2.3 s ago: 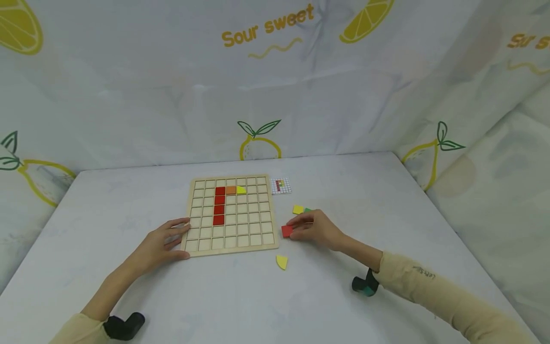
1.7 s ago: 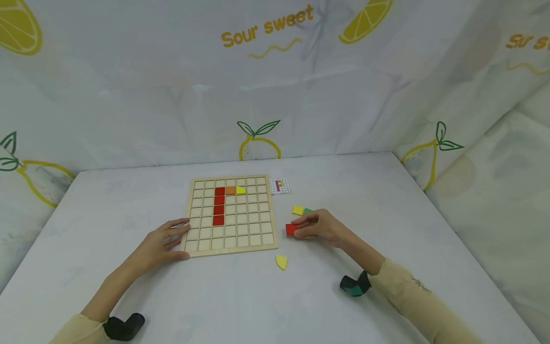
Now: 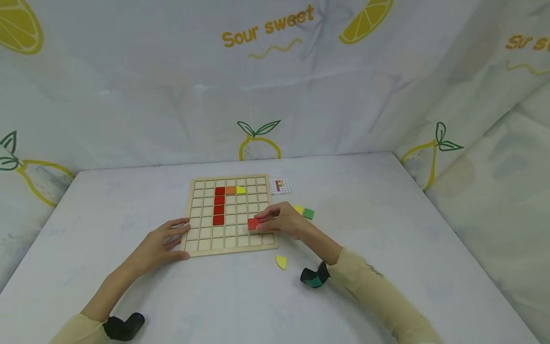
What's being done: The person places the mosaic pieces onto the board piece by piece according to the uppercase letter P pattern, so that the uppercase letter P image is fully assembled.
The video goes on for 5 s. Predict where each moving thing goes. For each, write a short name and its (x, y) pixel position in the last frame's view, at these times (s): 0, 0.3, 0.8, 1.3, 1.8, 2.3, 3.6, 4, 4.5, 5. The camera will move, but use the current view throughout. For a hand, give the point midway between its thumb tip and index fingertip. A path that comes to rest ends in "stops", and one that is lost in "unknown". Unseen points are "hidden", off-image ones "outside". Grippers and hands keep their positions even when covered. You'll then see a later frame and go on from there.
red square tile: (253, 224) (240, 226) (230, 228) (224, 229) (221, 231) stops
right hand: (261, 224) (249, 226) (238, 228) (232, 231) (231, 232) (230, 232) (238, 227) (260, 225) (285, 238) (301, 236)

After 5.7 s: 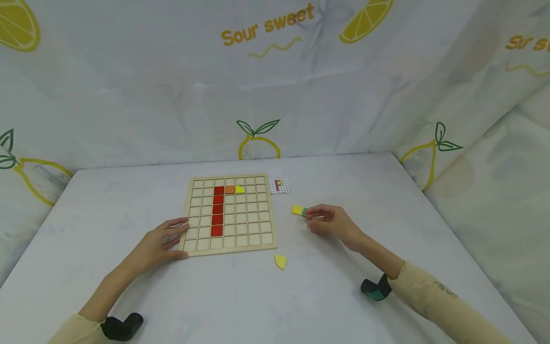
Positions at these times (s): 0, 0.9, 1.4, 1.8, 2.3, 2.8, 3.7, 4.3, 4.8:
green square tile: (305, 212) (305, 212) (305, 212) (306, 212) (306, 211) (311, 208) (311, 201) (299, 203) (281, 200)
right hand: (314, 220) (319, 209) (315, 206) (315, 209) (316, 213) (321, 209) (323, 203) (310, 203) (291, 201)

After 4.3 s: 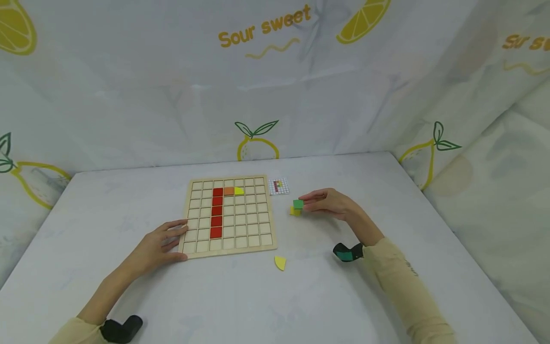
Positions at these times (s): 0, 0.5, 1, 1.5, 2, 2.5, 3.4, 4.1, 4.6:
green square tile: (298, 204) (280, 201) (267, 201) (258, 201) (248, 203) (240, 203) (234, 207) (231, 208) (230, 209)
right hand: (309, 204) (291, 202) (278, 201) (267, 201) (258, 201) (249, 202) (243, 206) stops

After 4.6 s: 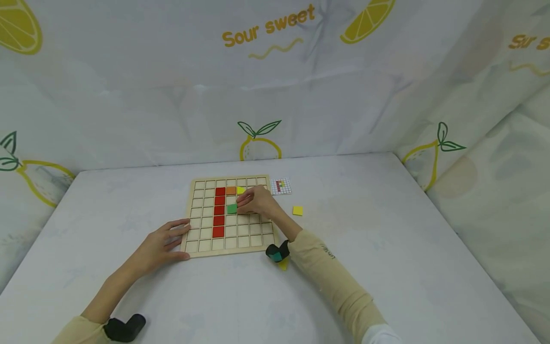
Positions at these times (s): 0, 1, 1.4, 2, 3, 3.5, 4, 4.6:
yellow quarter-circle tile: (283, 265) (283, 265) (283, 265) (283, 265) (279, 272) (281, 281) (278, 289) (278, 284)
right hand: (243, 207) (249, 204) (276, 210) (288, 246) (280, 260) (280, 266) (285, 287) (283, 288)

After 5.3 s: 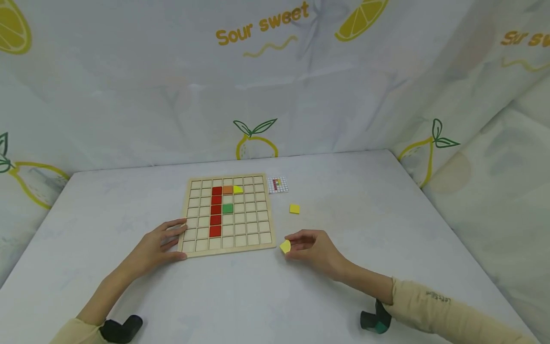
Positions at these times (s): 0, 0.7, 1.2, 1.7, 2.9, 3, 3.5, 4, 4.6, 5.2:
yellow quarter-circle tile: (285, 247) (284, 216) (272, 206) (258, 202) (241, 205) stops
right hand: (292, 250) (292, 218) (279, 209) (264, 204) (246, 208) (246, 208) (247, 207) (247, 208) (249, 206) (279, 191)

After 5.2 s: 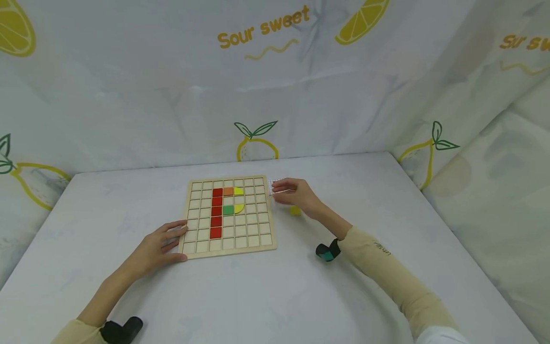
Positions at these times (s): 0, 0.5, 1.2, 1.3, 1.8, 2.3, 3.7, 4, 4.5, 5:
yellow square tile: (295, 210) (295, 210) (292, 211) (292, 210) (291, 206) (296, 200) (267, 194) (259, 194) (249, 195) (245, 198)
right hand: (280, 192) (307, 194) (300, 202) (299, 205) (301, 208) (307, 200) (278, 194) (270, 193) (259, 194) (253, 197)

